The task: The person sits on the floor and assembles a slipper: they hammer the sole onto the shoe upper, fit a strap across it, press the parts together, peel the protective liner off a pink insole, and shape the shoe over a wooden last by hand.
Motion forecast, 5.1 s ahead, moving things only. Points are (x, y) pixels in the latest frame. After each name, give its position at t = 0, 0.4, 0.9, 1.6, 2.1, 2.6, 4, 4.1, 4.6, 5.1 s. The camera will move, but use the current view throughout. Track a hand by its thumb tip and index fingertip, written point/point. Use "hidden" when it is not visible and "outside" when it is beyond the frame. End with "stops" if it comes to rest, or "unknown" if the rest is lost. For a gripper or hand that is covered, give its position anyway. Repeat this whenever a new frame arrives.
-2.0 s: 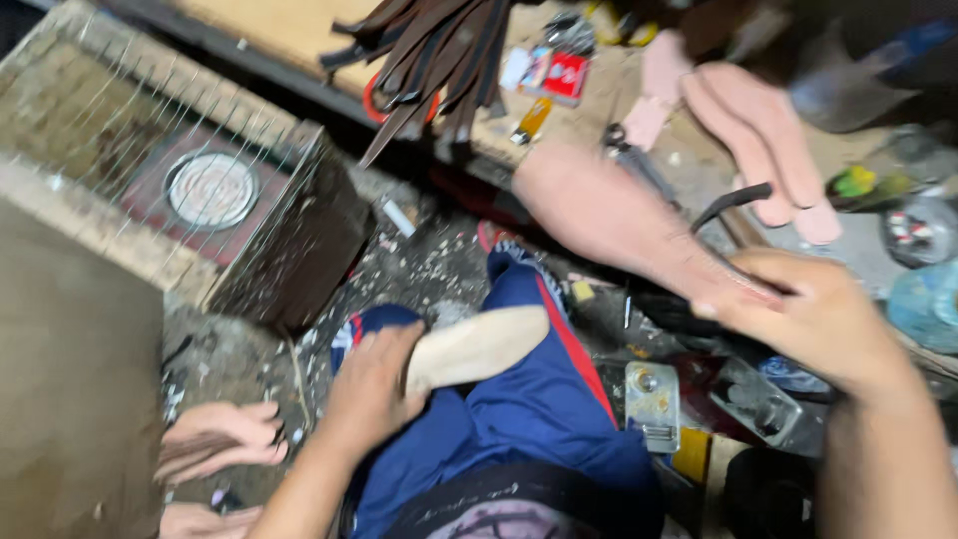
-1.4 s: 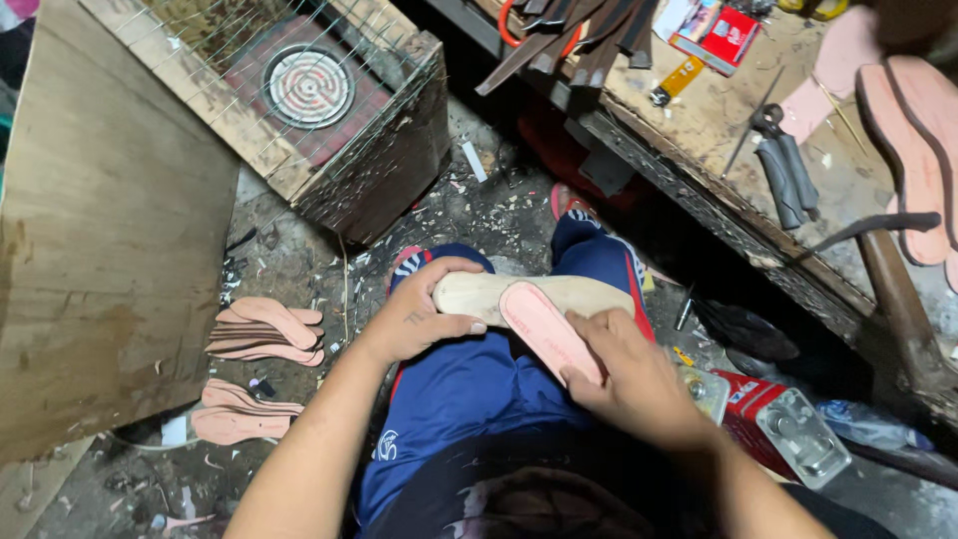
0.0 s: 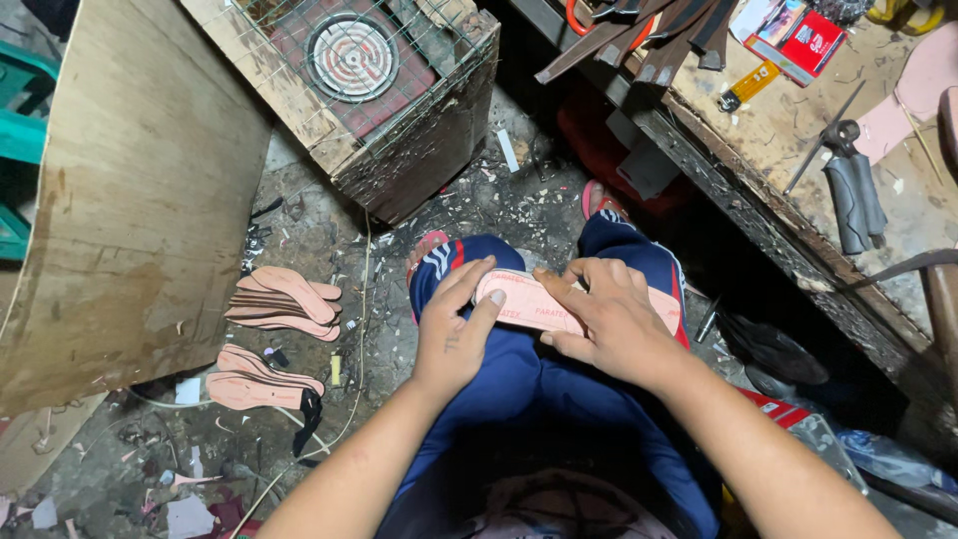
wooden shoe last: hidden hidden hidden hidden (547, 295) (543, 286) (573, 312) (572, 313) (581, 301) (582, 281)
pink insole with red print: (576, 305) (577, 306) (576, 307) (578, 314) (547, 321) (541, 314) (581, 305) (580, 306) (584, 310) (581, 300)
left hand: (498, 298)/(492, 262) (505, 300)/(490, 260) (505, 307)/(464, 258) (509, 302)/(516, 273) (458, 322)/(465, 285) (447, 322)/(454, 286) (517, 325)/(518, 268) (516, 331)/(518, 272) (521, 340)/(523, 283) (517, 327)/(520, 271)
right hand: (549, 343)/(539, 275) (552, 341)/(542, 278) (550, 343)/(541, 277) (551, 354)/(545, 284) (663, 330)/(668, 308) (654, 324)/(657, 306) (560, 344)/(559, 288) (558, 346)/(558, 288) (562, 353)/(568, 284) (788, 190)/(815, 170)

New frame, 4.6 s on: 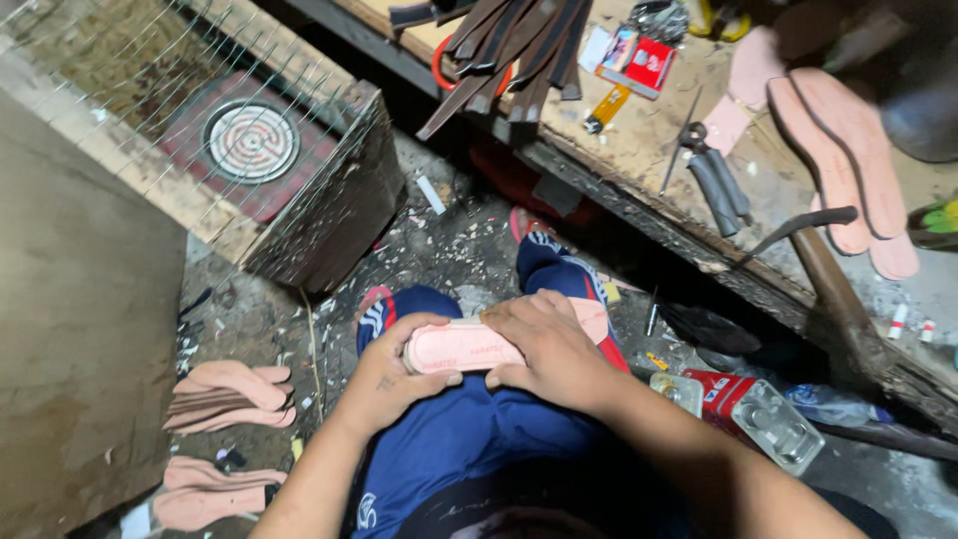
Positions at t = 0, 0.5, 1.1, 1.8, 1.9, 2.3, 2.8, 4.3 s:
wooden shoe last: (501, 332) (502, 312) (503, 299) hidden hidden hidden hidden (488, 340)
pink insole with red print: (506, 340) (505, 330) (507, 319) (506, 343) (502, 347) (494, 353) stops
wooden-handled hammer: (832, 292) (832, 292) (832, 292) (832, 292) (832, 292) (832, 292) (832, 292) (817, 276)
left hand: (455, 382)/(447, 327) (450, 370)/(444, 316) (453, 359)/(447, 306) (453, 394)/(444, 332) (451, 396)/(442, 336) (441, 398)/(432, 334) stops
right hand: (492, 386)/(483, 320) (654, 195)/(670, 175) (674, 123)/(682, 115) (477, 351)/(464, 348) (460, 359)/(446, 358) (423, 364)/(423, 341) (415, 366)/(417, 355) (748, 288)/(797, 263)

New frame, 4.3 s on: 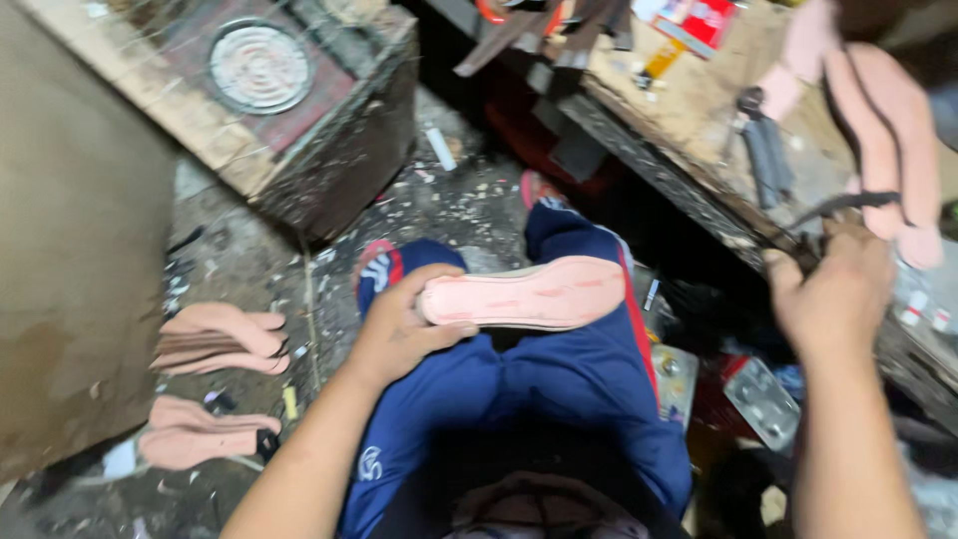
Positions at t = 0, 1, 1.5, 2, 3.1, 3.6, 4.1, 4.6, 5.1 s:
wooden shoe last: (518, 284) hidden hidden (543, 283) (661, 388) (654, 401) (568, 295) (584, 266) (609, 237)
pink insole with red print: (524, 298) (537, 290) (535, 289) (546, 294) (646, 287) (636, 304) (571, 294) (585, 275) (609, 245)
wooden-handled hammer: (846, 247) (550, 326) (552, 330) (743, 255) (846, 237) stops
left hand: (467, 336)/(461, 278) (475, 325)/(476, 274) (471, 325)/(473, 271) (489, 332)/(473, 274) (660, 403)/(679, 325) (658, 424)/(685, 364) (586, 336)/(597, 264) (644, 323)/(658, 278) (657, 294)/(669, 250)
right hand: (773, 256)/(826, 234) (538, 358)/(540, 296) (537, 363)/(540, 309) (749, 307)/(792, 265) (731, 327)/(752, 285) (717, 340)/(711, 287) (657, 335)/(664, 294) (666, 312)/(675, 279) (816, 76)/(825, 65)

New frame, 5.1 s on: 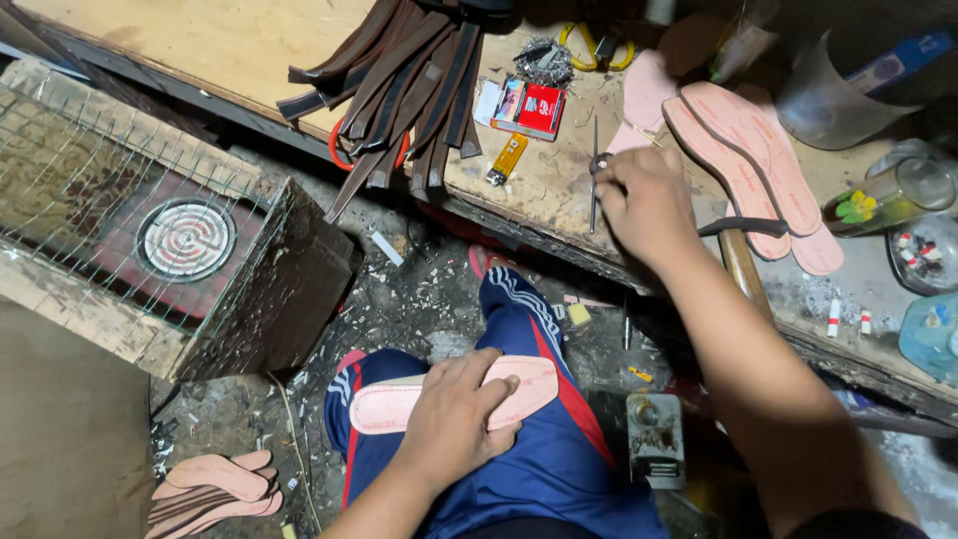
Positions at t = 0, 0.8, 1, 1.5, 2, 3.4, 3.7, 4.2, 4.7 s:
wooden shoe last: (452, 388) (446, 362) (446, 358) (453, 354) (450, 343) (451, 349) (452, 349) (451, 362) (449, 408)
pink insole with red print: (454, 397) (449, 373) (449, 369) (456, 364) (453, 352) (453, 360) (454, 360) (452, 370) (450, 416)
grey-handled pincers: (605, 168) (605, 168) (605, 168) (605, 168) (605, 168) (657, 173) (658, 177) (669, 190) (679, 201)
left hand: (513, 432)/(512, 386) (506, 407)/(506, 358) (506, 404)/(506, 357) (513, 399)/(511, 350) (512, 385)/(510, 337) (511, 391)/(509, 342) (511, 393)/(510, 343) (512, 406)/(512, 357) (514, 432)/(516, 404)
right hand: (601, 188)/(604, 178) (614, 129)/(616, 120) (581, 174)/(581, 166) (615, 93)/(614, 88) (600, 83)/(590, 77) (650, 140)/(658, 124) (637, 166)/(644, 157) (633, 186)/(636, 182) (546, 393)/(544, 383)

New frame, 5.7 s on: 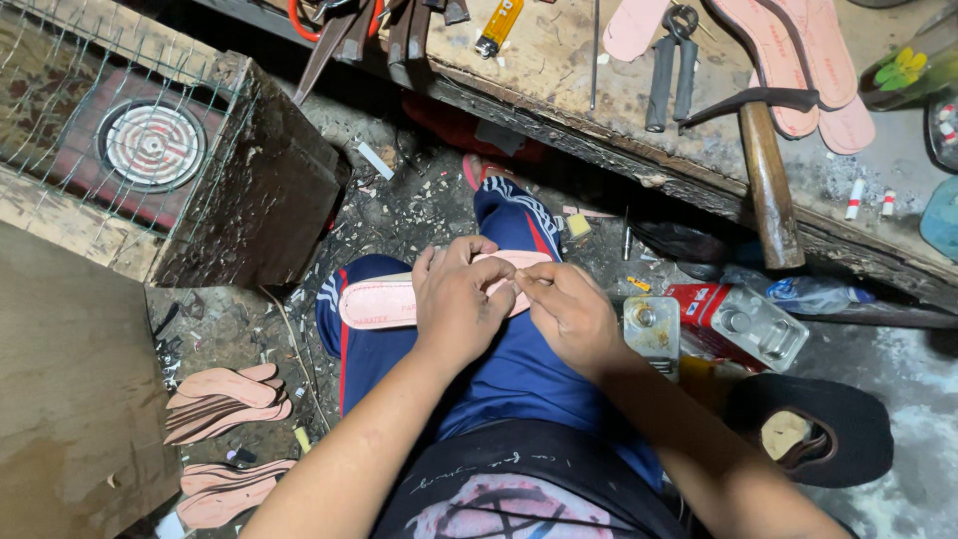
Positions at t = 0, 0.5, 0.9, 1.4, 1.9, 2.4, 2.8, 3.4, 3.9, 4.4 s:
wooden shoe last: (445, 284) (445, 292) (451, 293) (449, 291) (448, 290) (448, 286) (447, 292) (399, 359) (393, 377) (371, 395)
pink insole with red print: (446, 292) (446, 300) (453, 301) (450, 298) (450, 297) (449, 294) (449, 300) (354, 242) (352, 264) (316, 297)
wooden-handled hammer: (766, 169) (758, 166) (609, 314) (593, 330) (599, 331) (641, 366) (650, 290) (775, 152) (758, 182) (758, 182)
left hand: (512, 289)/(510, 278) (512, 296)/(510, 293) (517, 295)/(515, 292) (516, 293)/(512, 288) (526, 328)/(509, 275) (525, 325)/(506, 261) (523, 339)/(509, 262) (321, 331)/(427, 268) (326, 327)/(403, 290) (322, 343)/(334, 298)
right hand: (531, 300)/(519, 280) (752, 223)/(798, 187) (616, 356)/(626, 325) (595, 368)/(602, 342) (596, 367)/(607, 340) (601, 376)/(600, 351) (635, 324)/(659, 299) (756, 206)/(803, 180) (661, 228)/(711, 201) (435, 504)/(414, 386)

